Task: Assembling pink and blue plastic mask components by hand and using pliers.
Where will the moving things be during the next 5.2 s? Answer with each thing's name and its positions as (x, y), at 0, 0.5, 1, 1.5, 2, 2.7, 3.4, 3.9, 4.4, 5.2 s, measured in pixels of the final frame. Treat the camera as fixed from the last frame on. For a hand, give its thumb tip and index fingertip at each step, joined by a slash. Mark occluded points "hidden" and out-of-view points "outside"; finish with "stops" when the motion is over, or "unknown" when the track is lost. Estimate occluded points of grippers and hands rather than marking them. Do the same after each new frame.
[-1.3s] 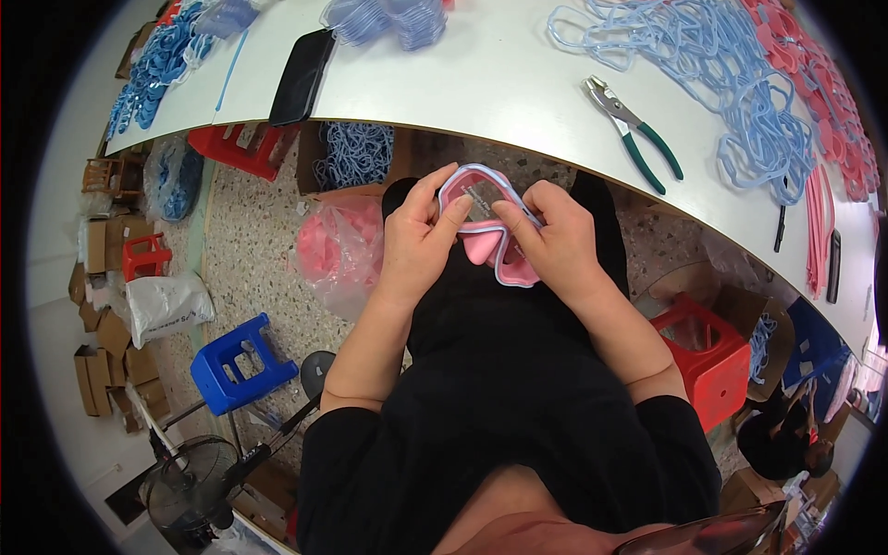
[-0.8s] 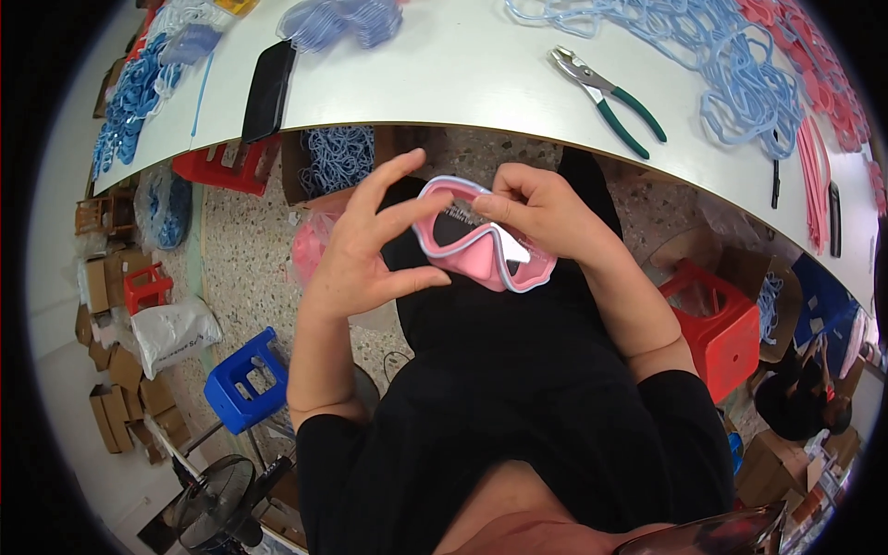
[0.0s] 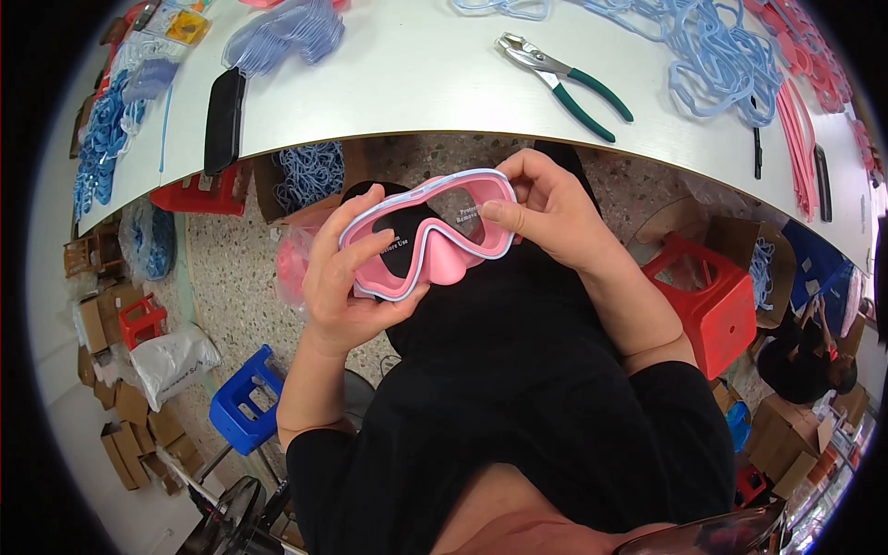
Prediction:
pink diving mask with clear lens: (427, 233) (426, 225) (426, 225) (382, 212) (379, 209) (429, 199) (444, 215) (442, 217) (447, 218) (461, 250)
light blue plastic mask frame: hidden outside outside outside outside (429, 198) (444, 197) (443, 202) (447, 203) (459, 242)
left hand: (420, 273)/(391, 227) (414, 270)/(390, 217) (423, 272)/(397, 226) (384, 264)/(335, 218) (390, 253)/(338, 212) (439, 245)/(390, 191) (457, 270)/(339, 154) (451, 267)/(352, 156) (453, 269)/(358, 154) (457, 299)/(394, 193)
right hand: (484, 212)/(488, 189) (481, 201)/(491, 187) (482, 199)/(491, 187) outside outside (474, 165)/(434, 114) (462, 159)/(456, 153) (463, 168)/(454, 155) (462, 163)/(454, 153) (483, 197)/(472, 189)

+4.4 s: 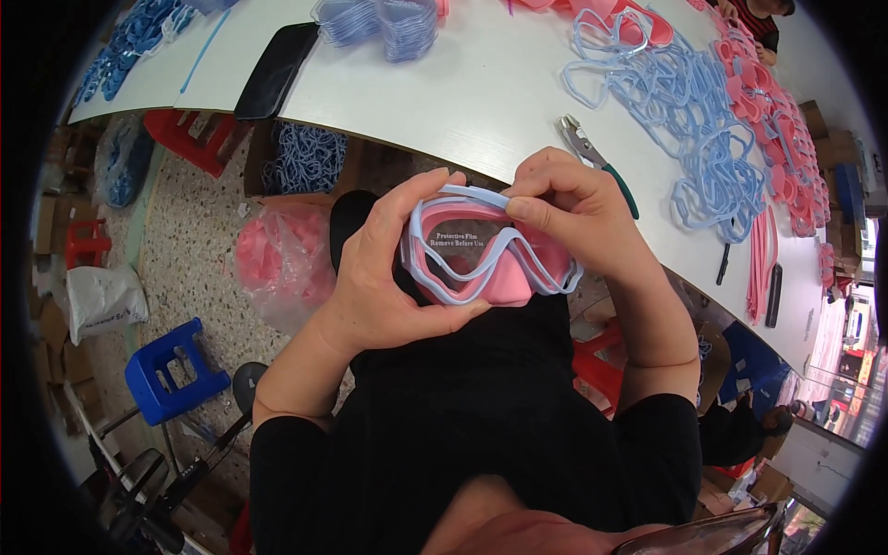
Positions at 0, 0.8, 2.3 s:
pink diving mask with clear lens: (491, 255) (501, 286) (480, 291)
light blue plastic mask frame: (495, 243) (501, 279) (476, 279)
left hand: (482, 300)/(448, 172) (477, 327)/(480, 221) (451, 228)/(465, 205)
right hand: (514, 213)/(507, 203) (529, 248)/(519, 238) (473, 235)/(484, 221)

